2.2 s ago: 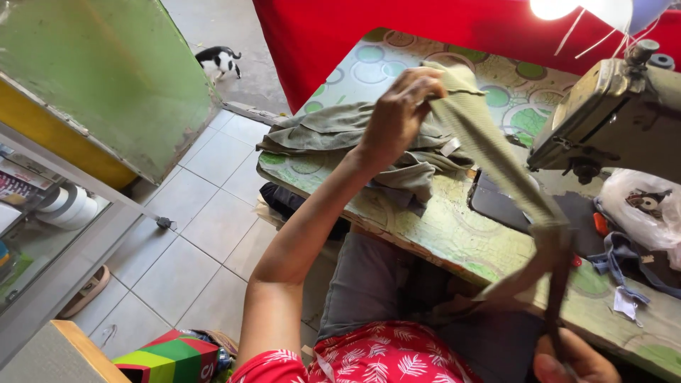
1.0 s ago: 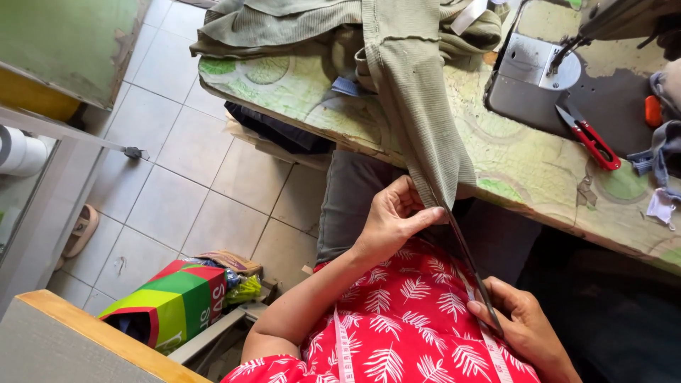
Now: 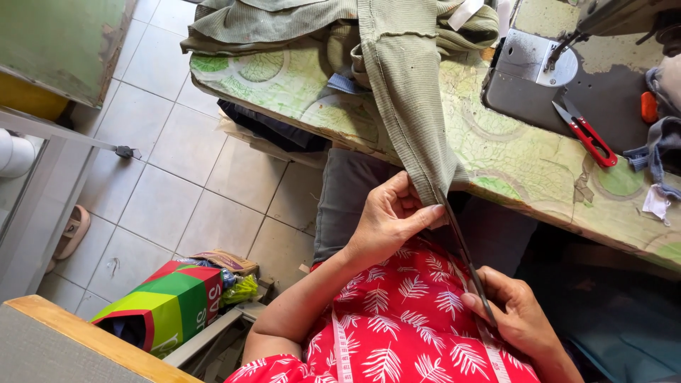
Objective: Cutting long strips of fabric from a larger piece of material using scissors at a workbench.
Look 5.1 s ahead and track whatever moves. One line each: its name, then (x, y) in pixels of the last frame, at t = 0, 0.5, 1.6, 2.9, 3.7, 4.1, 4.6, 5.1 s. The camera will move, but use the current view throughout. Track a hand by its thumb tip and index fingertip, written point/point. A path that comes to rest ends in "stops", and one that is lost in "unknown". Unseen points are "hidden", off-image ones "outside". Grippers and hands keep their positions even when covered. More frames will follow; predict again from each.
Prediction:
large black scissors: (469, 266) (466, 261) (462, 245) (459, 236) (458, 231) stops
long olive green fabric strip: (420, 157) (420, 156) (417, 143) (421, 121) (417, 129) stops
left hand: (442, 212)/(436, 193) (441, 212)/(437, 197) (439, 200)/(438, 183) (438, 181)/(437, 168) (442, 192)/(438, 175) (435, 189)/(429, 176) (433, 189)/(430, 172) (431, 183)/(426, 165)
right hand: (463, 297)/(470, 303) (457, 292)/(465, 298) (455, 278)/(471, 288) (450, 272)/(463, 281) (452, 265)/(465, 274) stops

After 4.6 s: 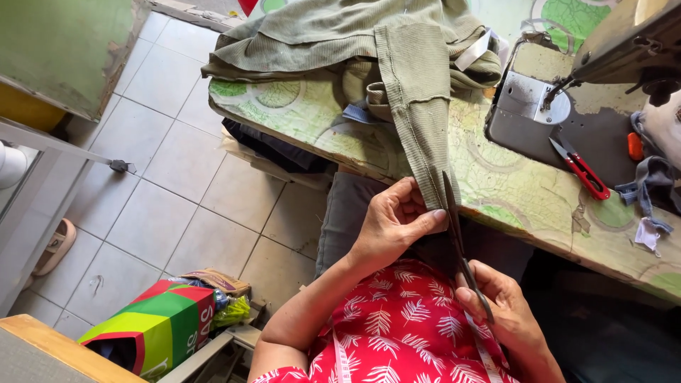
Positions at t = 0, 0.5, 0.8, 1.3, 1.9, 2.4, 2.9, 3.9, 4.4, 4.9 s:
large black scissors: (461, 253) (460, 255) (459, 254) (457, 254) (459, 250) (456, 253) (456, 247) (455, 245) (456, 240) (453, 252)
left hand: (445, 216)/(441, 199) (443, 210)/(438, 192) (437, 208)/(436, 185) (437, 211)/(435, 193) (447, 210)/(440, 193) (442, 203)/(438, 184) (444, 202)/(441, 177) (445, 200)/(440, 175) (448, 192)/(443, 172) (435, 176)/(431, 162)
right hand: (455, 290)/(470, 299) (456, 291)/(470, 299) (462, 292)/(470, 300) (452, 292)/(465, 300) (456, 284)/(464, 294) (448, 287)/(461, 296) (452, 280)/(463, 289) (445, 276)/(460, 286) (452, 270)/(462, 280) (442, 277)/(456, 286)

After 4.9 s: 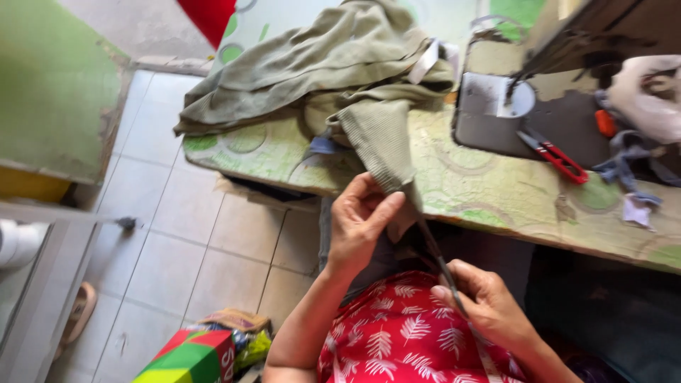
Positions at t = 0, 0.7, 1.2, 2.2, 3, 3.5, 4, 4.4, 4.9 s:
large black scissors: (441, 264) (436, 256) (438, 254) (434, 251) (432, 253) (435, 256) (434, 251) (432, 253) (430, 247)
long olive green fabric strip: (388, 170) (393, 168) (389, 172) (394, 177) (387, 185) (387, 182) (389, 181) (389, 187) (394, 184)
left hand: (400, 197)/(395, 183) (407, 200)/(401, 189) (406, 204)/(402, 191) (409, 213)/(401, 176) (399, 204)/(395, 184) (401, 207)/(391, 172) (406, 217)/(397, 179) (399, 216)/(393, 181) (400, 208)/(387, 178)

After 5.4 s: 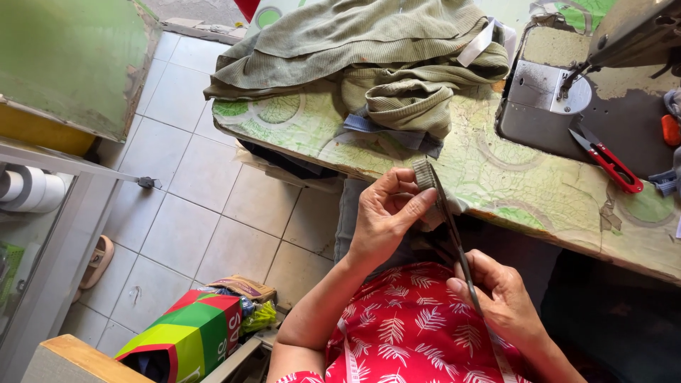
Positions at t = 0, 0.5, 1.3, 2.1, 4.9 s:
large black scissors: (459, 247) (459, 251) (456, 249) (455, 243) (621, 156)
long olive green fabric strip: (425, 179) (423, 180) (422, 181) (424, 185) (306, 237)
left hand: (433, 197)/(427, 186) (432, 198)/(429, 187) (428, 195)/(428, 188) (430, 196)/(428, 190) (280, 155)/(300, 141)
right hand: (449, 281)/(465, 290) (450, 287)/(469, 295) (448, 287)/(466, 296) (446, 282)/(466, 291) (584, 268)/(575, 241)

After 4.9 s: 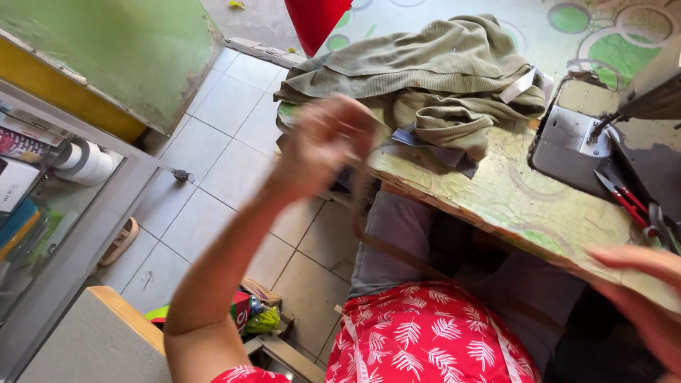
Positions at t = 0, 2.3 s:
long olive green fabric strip: (360, 213) (582, 209)
right hand: (604, 279)/(597, 253) (561, 212)/(541, 209)

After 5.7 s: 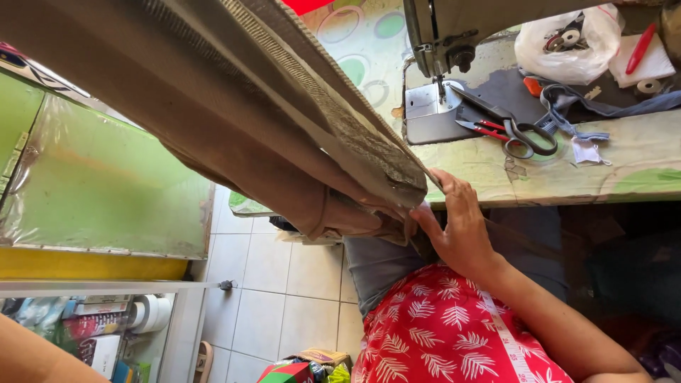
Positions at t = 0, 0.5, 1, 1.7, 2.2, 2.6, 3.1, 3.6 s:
olive green ribbed garment: (266, 122) (255, 135) (311, 159) (285, 178) (300, 183) (293, 167) (313, 179) (313, 179)
long olive green fabric strip: (434, 181) (415, 172) (533, 190) (484, 187) (471, 196) (399, 181) (311, 142) (359, 139)
right hand: (414, 208)/(434, 170) (416, 186)/(416, 186) (500, 147)/(482, 115) (427, 133)/(422, 133) (421, 149)/(418, 144) (442, 155)/(438, 154) (485, 164)/(479, 166) (528, 181)/(522, 186)

